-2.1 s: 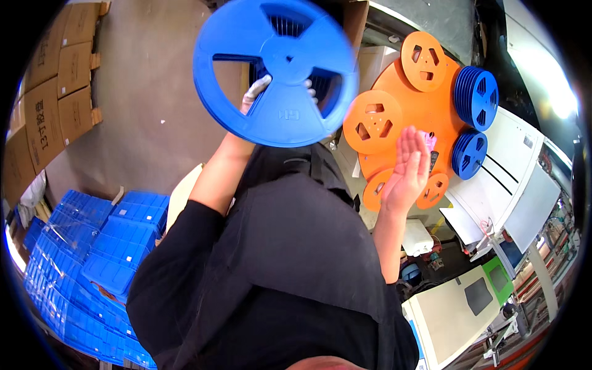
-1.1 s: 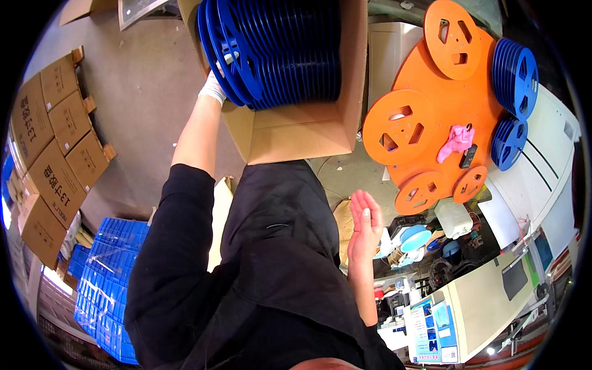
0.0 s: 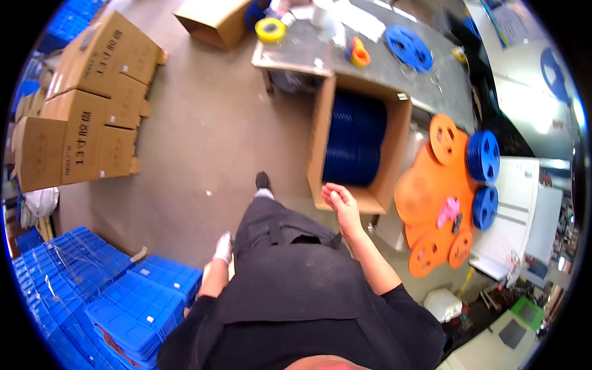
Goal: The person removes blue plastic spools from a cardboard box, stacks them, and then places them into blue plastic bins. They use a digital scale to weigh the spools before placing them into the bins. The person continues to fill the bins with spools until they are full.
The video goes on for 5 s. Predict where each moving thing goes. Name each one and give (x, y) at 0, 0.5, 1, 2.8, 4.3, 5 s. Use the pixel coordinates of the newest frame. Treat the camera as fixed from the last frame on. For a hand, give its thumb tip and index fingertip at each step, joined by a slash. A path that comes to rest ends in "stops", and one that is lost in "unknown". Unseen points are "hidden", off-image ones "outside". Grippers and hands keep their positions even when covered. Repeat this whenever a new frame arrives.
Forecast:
white digital scale: hidden (92, 36) (92, 36) outside outside outside
left hand: (228, 230)/(234, 235) (190, 182)/(195, 186) (176, 105)/(180, 109) outside outside outside
right hand: (332, 191)/(327, 184) (252, 127)/(252, 122) (228, 38)/(232, 40) outside outside outside

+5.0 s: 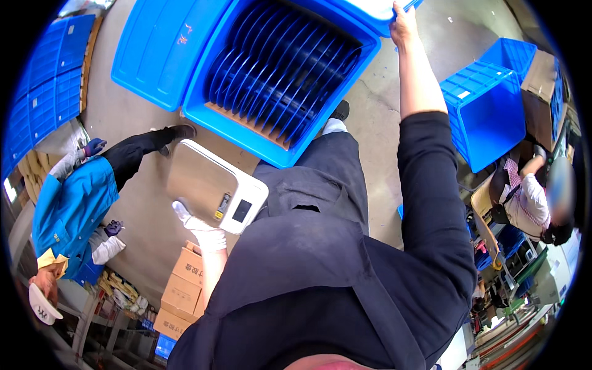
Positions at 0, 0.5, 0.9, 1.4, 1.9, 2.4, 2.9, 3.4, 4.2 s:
white digital scale: (216, 187) (226, 186) (213, 184) (220, 182) (274, 61) outside outside outside outside
blue plastic bin lid: (375, 9) outside stops
wide blue plastic spool: (339, 76) (339, 76) (342, 78) (340, 74) (423, 106) (423, 61) (419, 47) outside outside
left hand: (175, 203)/(190, 184) (184, 191)/(205, 173) (174, 185)/(193, 172) (178, 185)/(197, 169) (227, 54)/(248, 48) outside outside (306, 39)/(301, 27) (377, 5)/outside
right hand: (389, 7)/outside (342, 115)/(343, 107) (338, 84)/(338, 83) (335, 81)/(338, 83) (469, 169)/(471, 158) (448, 115)/(447, 107) (444, 97)/(441, 88) (412, 15)/(409, 8) (447, 33)/(445, 25)

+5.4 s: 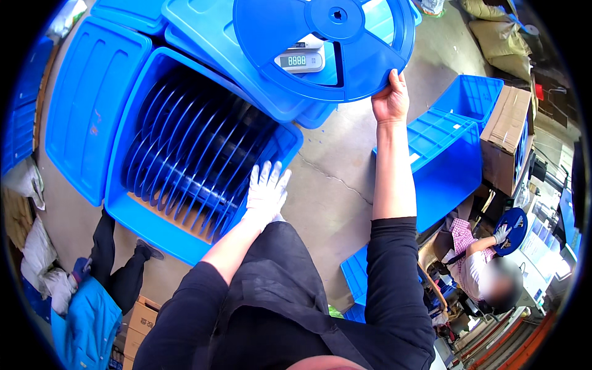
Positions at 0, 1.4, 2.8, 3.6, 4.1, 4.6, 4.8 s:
wide blue plastic spool: (333, 18) (313, 18) (298, 25) stops
left hand: (285, 192)/(289, 171) (271, 188)/(288, 175) (271, 192)/(287, 177) (275, 195)/(287, 177) (285, 178)/(288, 157) (281, 163)/(284, 147) (289, 165)/(293, 150)
right hand: (394, 69)/(390, 58) (388, 44)/(380, 34) (375, 125)/(366, 124) (268, 199)/(271, 203) (304, 121)/(333, 98) (264, 203)/(255, 189) (263, 207)/(258, 200)

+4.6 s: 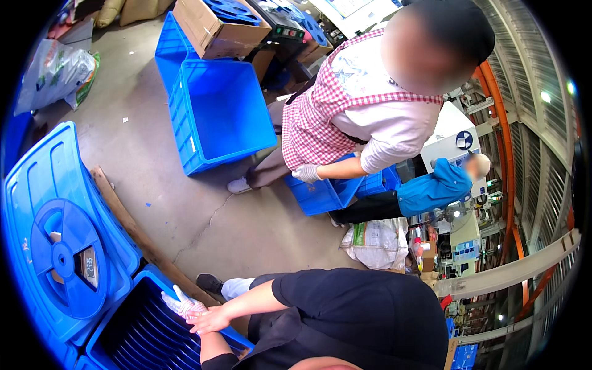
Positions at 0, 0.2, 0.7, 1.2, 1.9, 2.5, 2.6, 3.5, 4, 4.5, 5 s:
wide blue plastic spool: (66, 259) (66, 259) (66, 259) (61, 230) (206, 364) (222, 350) (217, 350) (195, 340) (189, 312) (190, 309) outside
left hand: (178, 300)/(164, 295) (179, 296)/(166, 290) (203, 306)/(187, 297) outside (216, 351)/(207, 339) (191, 351)/(192, 331) (192, 350)/(193, 330) outside unknown
right hand: (201, 335)/(193, 332) (207, 331)/(203, 330) (227, 347)/(210, 340) (89, 259)/(90, 259) (298, 368)/(278, 362) (250, 352)/(241, 337) (236, 353)/(225, 339) (208, 333)/(201, 328) (189, 315)/(191, 309) (191, 312)/(196, 307) outside

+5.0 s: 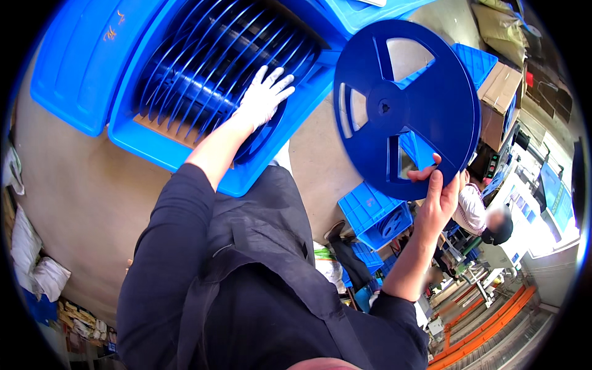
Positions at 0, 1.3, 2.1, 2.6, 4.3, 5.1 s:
wide blue plastic spool: (396, 108) (313, 108) (302, 78) (302, 76) (380, 108) (325, 116)
left hand: (276, 97)/(293, 88) (273, 88)/(292, 87) (169, 135)/(158, 117) (168, 138)/(157, 123) (213, 110)/(212, 91) (272, 83)/(291, 87)
right hand: (438, 170)/(436, 155) (344, 139)/(334, 133) (292, 69)/(320, 65) (312, 69)/(319, 70) (423, 173)/(428, 165) (361, 184)/(362, 179)

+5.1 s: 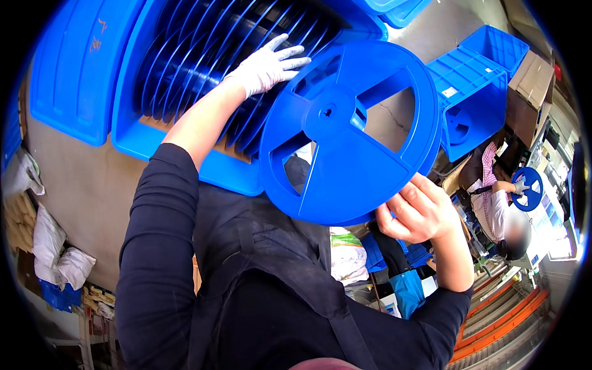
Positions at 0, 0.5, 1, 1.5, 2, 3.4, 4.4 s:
wide blue plastic spool: (340, 122) (327, 123) (323, 66) (319, 62) (318, 60) (320, 63) (320, 65)
left hand: (283, 71)/(305, 74) (278, 70)/(302, 75) (241, 87)/(255, 65) (193, 147)/(182, 129) (195, 147)/(186, 130) stops
right hand: (384, 203)/(384, 199) (368, 182)/(365, 180) (348, 122)/(335, 106) (313, 63)/(332, 55) (310, 63)/(336, 56) (305, 77)/(314, 77) (310, 74)/(320, 73)

